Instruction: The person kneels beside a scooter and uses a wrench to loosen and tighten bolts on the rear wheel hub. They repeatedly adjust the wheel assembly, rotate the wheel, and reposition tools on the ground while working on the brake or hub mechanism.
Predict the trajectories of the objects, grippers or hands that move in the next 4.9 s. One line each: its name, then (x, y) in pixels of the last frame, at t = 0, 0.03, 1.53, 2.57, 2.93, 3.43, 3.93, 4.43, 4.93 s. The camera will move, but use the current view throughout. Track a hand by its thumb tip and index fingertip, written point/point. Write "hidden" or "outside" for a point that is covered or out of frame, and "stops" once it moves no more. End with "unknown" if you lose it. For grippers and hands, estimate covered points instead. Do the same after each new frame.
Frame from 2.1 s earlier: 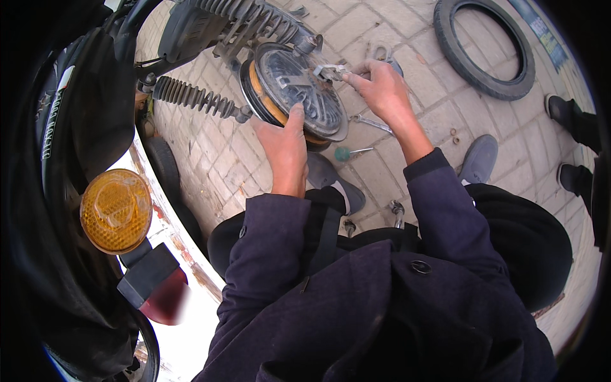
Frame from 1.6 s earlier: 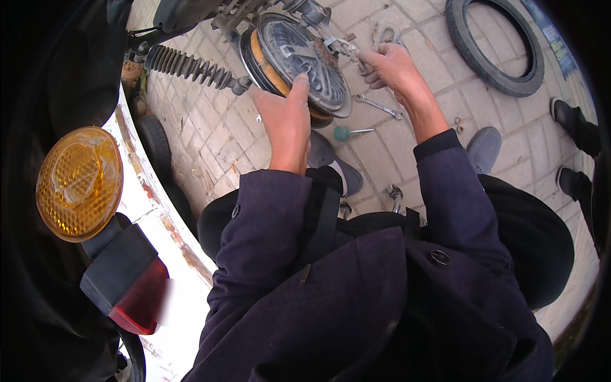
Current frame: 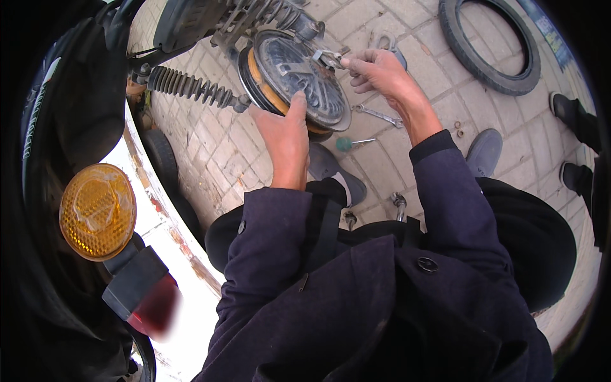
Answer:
small silver axle bracket: (327, 58) (327, 58) (335, 62) (345, 63) (356, 45) (339, 49) (343, 44) (345, 42) (339, 48)
left hand: (300, 93)/(271, 85) (301, 93)/(271, 84) (307, 110)/(272, 95) stops
right hand: (341, 60)/(346, 66) (342, 59)/(346, 65) (345, 66)/(351, 74) (355, 70)/(361, 75) (366, 54)/(369, 58) (352, 54)/(355, 54) (355, 55)/(356, 57) (357, 51)/(360, 55) (351, 55)/(354, 60)

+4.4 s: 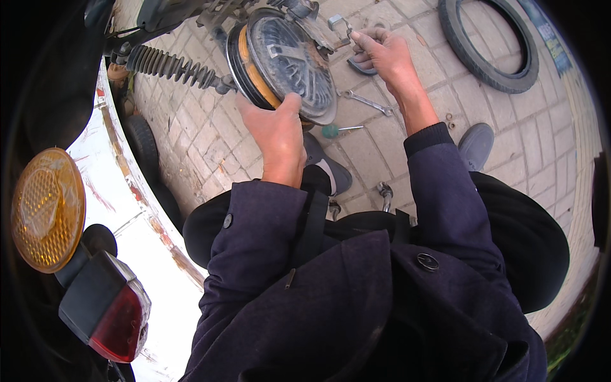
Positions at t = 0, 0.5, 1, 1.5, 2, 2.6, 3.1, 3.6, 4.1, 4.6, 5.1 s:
small silver axle bracket: (339, 24) (332, 30) (330, 28) (337, 28) (339, 30) (337, 33) (330, 44) (323, 37) (347, 40) (337, 40) (324, 41)
right hand: (352, 34)/(354, 39) (344, 37)/(347, 43) (343, 36)/(347, 39) (348, 34)/(349, 36) (350, 37)/(351, 38) (350, 41)/(352, 46) (348, 46)/(352, 52) (341, 42)/(355, 43) (349, 44)/(345, 48) (345, 39)/(343, 37) (339, 38)/(345, 38)

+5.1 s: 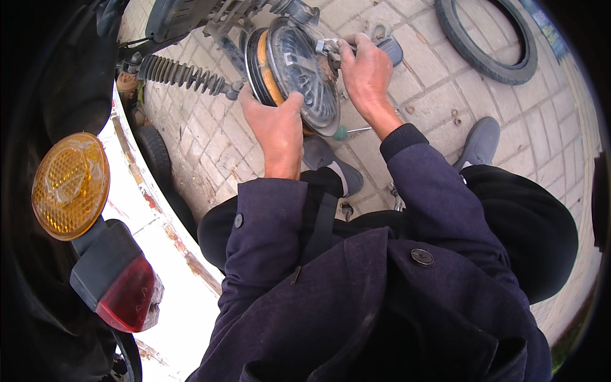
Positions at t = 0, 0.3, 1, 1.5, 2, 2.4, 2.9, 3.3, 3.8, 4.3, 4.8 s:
left hand: (296, 91)/(261, 77) (296, 92)/(261, 77) (297, 93)/(262, 77) (297, 92)/(262, 76) (298, 91)/(262, 77) (296, 86)/(261, 79) (287, 62)/(247, 45) (280, 53)/(257, 28) (287, 61)/(287, 60) (299, 111)/(288, 83) (289, 113)/(275, 82)
right hand: (341, 42)/(347, 41) (338, 42)/(345, 43) (332, 39)/(343, 46) (345, 33)/(340, 36) (333, 46)/(329, 39) (332, 45)/(329, 41) (332, 44)/(327, 42) (330, 44)/(329, 41) (329, 43)/(327, 42) (330, 41)/(327, 42) (333, 40)/(335, 40)

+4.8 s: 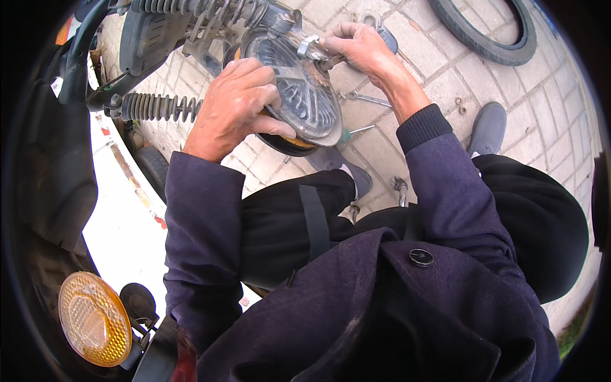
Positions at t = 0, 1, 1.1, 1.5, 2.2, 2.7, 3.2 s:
right hand: (320, 43)/(323, 42) (326, 44)/(332, 45) (326, 44)/(334, 46) (324, 45)/(338, 45) (341, 66)/(338, 48) (337, 62)/(336, 50) (336, 54)/(331, 46)

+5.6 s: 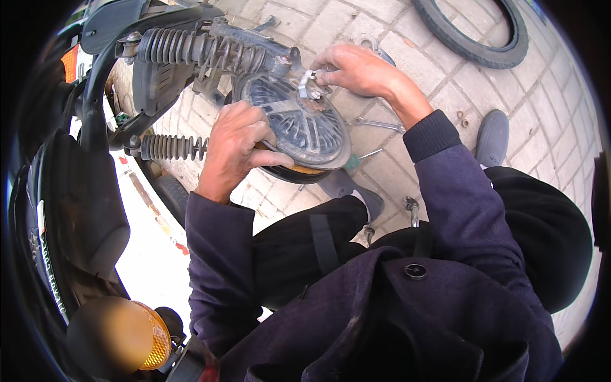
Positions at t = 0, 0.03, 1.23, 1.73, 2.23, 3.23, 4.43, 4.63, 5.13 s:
small silver axle bracket: (307, 84) (307, 84) (299, 79) (298, 78) (296, 76) (295, 76) (311, 82) stops
left hand: (288, 166)/(263, 143) (288, 166)/(263, 143) (295, 94)/(282, 89) (295, 90)/(281, 88) (292, 92)/(281, 93) (308, 166)/(299, 148) (312, 175)/(293, 160) stops
right hand: (317, 77)/(318, 66) (318, 77)/(319, 67) (315, 73)/(318, 70) (313, 70)/(316, 67) (315, 74)/(322, 68) (308, 71)/(317, 65) (323, 77)/(330, 79) stops

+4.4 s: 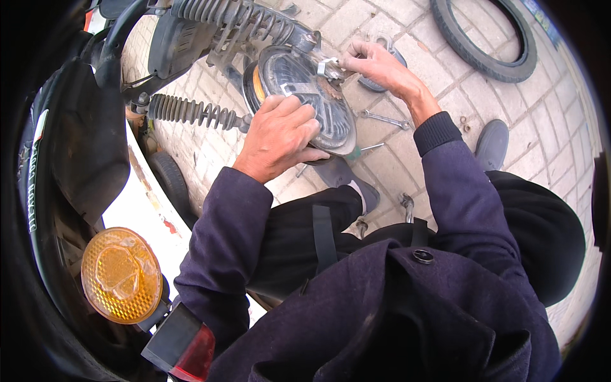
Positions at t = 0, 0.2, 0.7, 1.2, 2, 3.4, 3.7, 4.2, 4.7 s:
small silver axle bracket: (327, 67) (327, 67) (326, 65) (315, 67) (317, 66) (324, 67) stops

